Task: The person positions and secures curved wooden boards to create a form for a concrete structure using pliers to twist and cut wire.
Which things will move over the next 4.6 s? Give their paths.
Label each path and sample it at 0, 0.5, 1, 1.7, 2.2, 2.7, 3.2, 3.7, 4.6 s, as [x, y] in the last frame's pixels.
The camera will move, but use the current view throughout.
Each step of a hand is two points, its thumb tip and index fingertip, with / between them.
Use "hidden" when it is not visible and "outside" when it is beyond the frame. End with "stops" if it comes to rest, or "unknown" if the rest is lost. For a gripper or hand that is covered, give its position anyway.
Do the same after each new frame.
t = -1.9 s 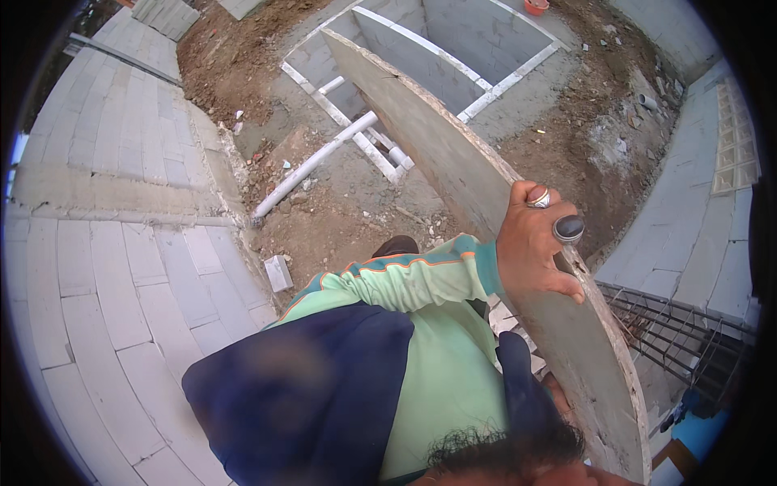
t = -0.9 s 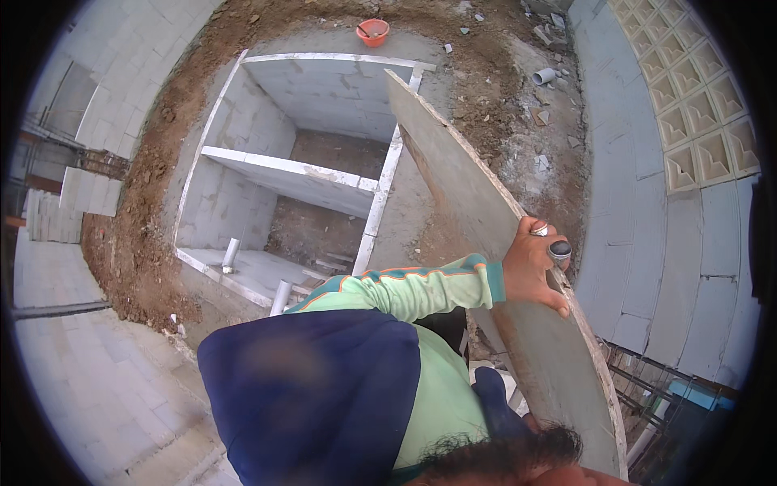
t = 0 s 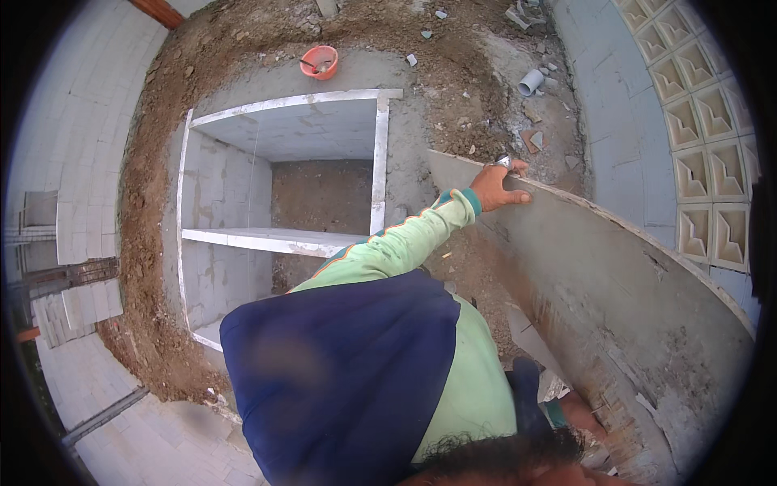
long cement-stained wooden board: [589, 298] [596, 90] outside [448, 60] stops
short pale wooden board: [534, 340] [566, 245] [572, 152] [591, 195] [563, 269] [561, 251] [548, 212] [567, 207] [562, 188]
left hand: [529, 200]/[524, 170] [471, 83]/[458, 74] [437, 38]/[425, 37] [420, 141]/[404, 132] [365, 282]/[351, 290] [397, 266]/[391, 271] [382, 312]/[376, 312] [352, 231]/[354, 239] [399, 198]/[402, 209]
right hand: [613, 413]/[622, 381] [675, 224]/[655, 230] outside/[620, 23] [672, 159]/[655, 166] [631, 233]/[621, 240] [630, 242]/[618, 248] [625, 199]/[609, 202] [641, 175]/[625, 176] [541, 224]/[544, 230]

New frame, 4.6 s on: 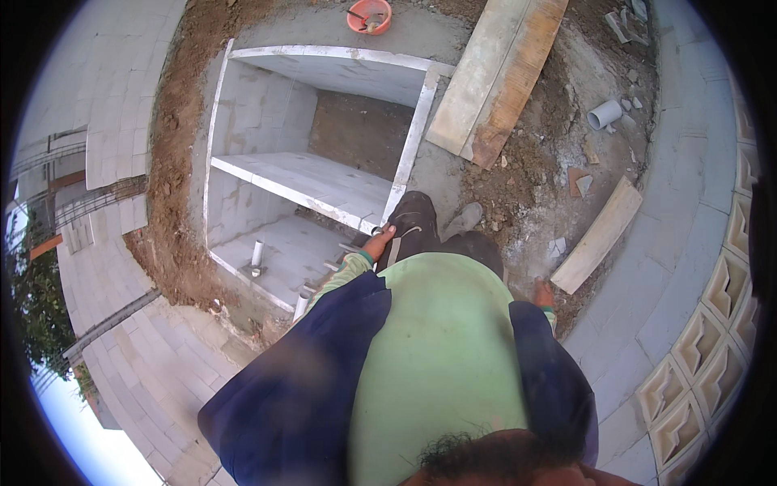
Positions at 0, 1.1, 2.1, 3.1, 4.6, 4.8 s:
pliers with black and orange handles: hidden [346, 15] [346, 15] [356, 16] outside outside
left hand: [393, 225]/[398, 229] [366, 171]/[371, 181] [384, 6]/[376, 31] outside outside outside
right hand: [537, 278]/[540, 281] [531, 135]/[528, 133] outside [354, 13]/[351, 14] outside outside

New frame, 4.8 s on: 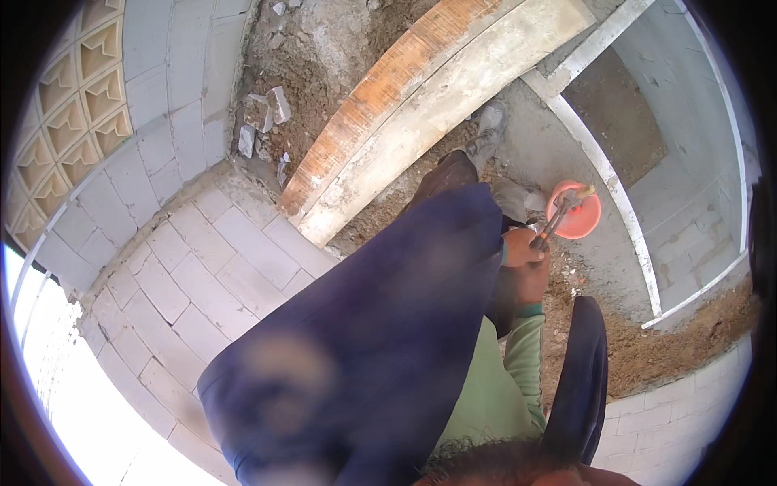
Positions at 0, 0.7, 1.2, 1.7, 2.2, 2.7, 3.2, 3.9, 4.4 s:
long cement-stained wooden board: [413, 107] [413, 107] [413, 107] [413, 107] [408, 131] [375, 127] [368, 91] [362, 106] [370, 98]
pliers with black and orange handles: [549, 227] [548, 212] [600, 205] [581, 189] [560, 173] [559, 192] [481, 132] [312, 53] [397, 71]
left hand: [542, 254]/[536, 239] [435, 183]/[429, 179] [448, 201]/[446, 205] [423, 167]/[435, 173] [415, 166]/[426, 169] [354, 138]/[364, 145] [320, 103]/[337, 107] [332, 98]/[349, 107] [332, 95]/[345, 108]
right hand: [521, 258]/[538, 237] [545, 234]/[557, 225] [591, 219]/[597, 218] [564, 212]/[574, 199] [564, 208]/[575, 196] [559, 216]/[569, 207] [487, 161]/[496, 135] [327, 68]/[312, 44] [401, 94]/[406, 82]

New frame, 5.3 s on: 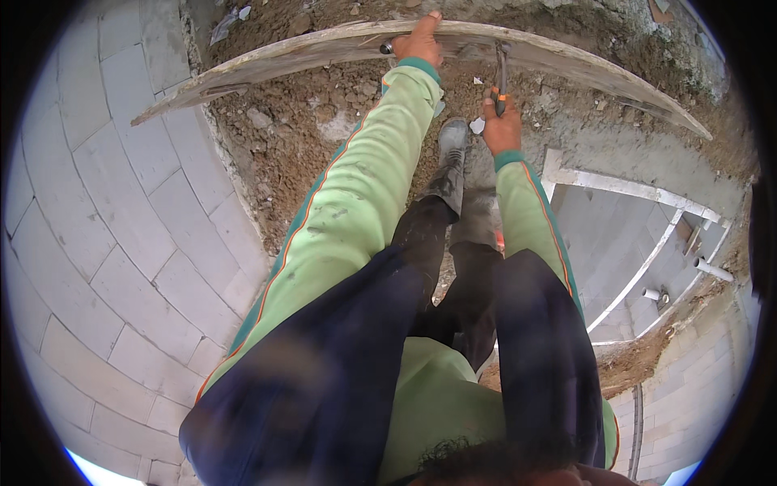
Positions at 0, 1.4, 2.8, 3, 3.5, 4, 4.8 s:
long cement-stained wooden board: [431, 43] [463, 13] [451, 54] [447, 51] [498, 45] [512, 52] [514, 52]
pliers with black and orange handles: [500, 85] [472, 281] hidden hidden [694, 50] [708, 77] [664, 100]
left hand: [432, 14]/[416, 33] outside [414, 45]/[412, 52] [413, 47]/[410, 53] [400, 29]/[395, 40] [398, 32]/[395, 40] [397, 24]/[393, 33]
right hand: [484, 100]/[490, 93] [472, 264]/[467, 265] unknown

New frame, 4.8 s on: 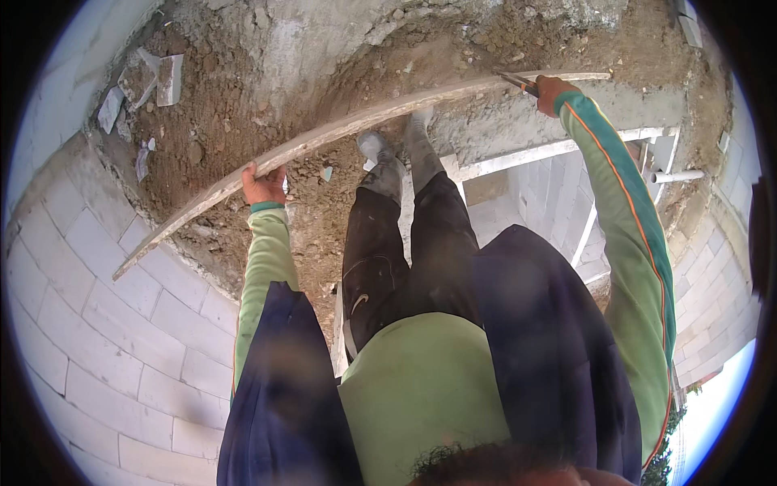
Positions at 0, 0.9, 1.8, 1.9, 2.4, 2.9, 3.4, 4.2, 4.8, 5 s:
long cement-stained wooden board: [346, 126] [349, 120] [366, 106] [364, 103] [367, 100] [355, 108] [353, 106] [370, 94] [357, 117] [370, 112]
pliers with black and orange handles: [522, 83] [526, 95] [496, 110] [492, 106] [487, 95] [476, 108] [485, 107] [514, 107] outside outside
left hand: [246, 165]/[252, 160] [244, 162]/[254, 159] [231, 154]/[246, 153] [229, 155]/[246, 154] [226, 140]/[241, 139] [233, 149]/[241, 148] [234, 145]/[241, 145] [226, 141]/[240, 140] [241, 159]/[247, 156] [239, 163]/[248, 157]
right hand: [542, 75]/[547, 65] [520, 119]/[528, 116] [494, 126]/[499, 122] [494, 121]/[498, 118] [485, 107]/[488, 99] [469, 122]/[472, 117] [472, 120]/[482, 115] [511, 115]/[515, 109] outside [461, 5]/outside

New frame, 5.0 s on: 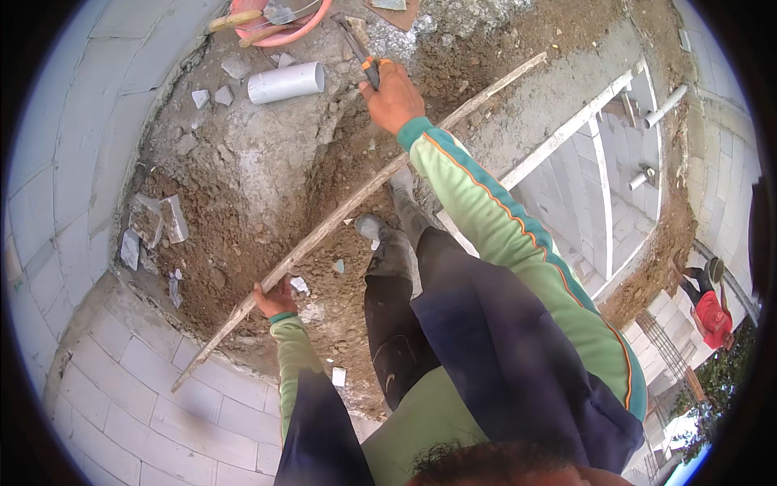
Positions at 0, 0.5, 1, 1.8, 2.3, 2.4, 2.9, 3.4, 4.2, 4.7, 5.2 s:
long cement-stained wooden board: [352, 204] [352, 204] [365, 212] [319, 259] [285, 281] [287, 276] [279, 268] [277, 268] [279, 269] [270, 280] [274, 276]
pliers with black and orange handles: [363, 56] [449, 130] [494, 173] [449, 187] [329, 256] [331, 253] [308, 249] [264, 272] [269, 325] [304, 322] [277, 331]
left hand: [255, 284]/[263, 275] [253, 282]/[265, 273] [272, 298]/[278, 287] [284, 296]/[287, 289] [285, 279]/[291, 275] [282, 289]/[290, 289] [228, 297]/[234, 301] [233, 295]/[236, 296] [227, 302]/[234, 304] [222, 309]/[232, 308] [223, 313]/[231, 309]
right hand: [364, 85]/[377, 67] [431, 147]/[432, 136] [483, 186]/[477, 177] [452, 210]/[459, 192] [357, 274]/[335, 245] [356, 273]/[332, 244] [328, 283]/[313, 246] [280, 305]/[263, 277] [290, 330]/[269, 302] [312, 341]/[309, 332] [287, 354]/[271, 334]

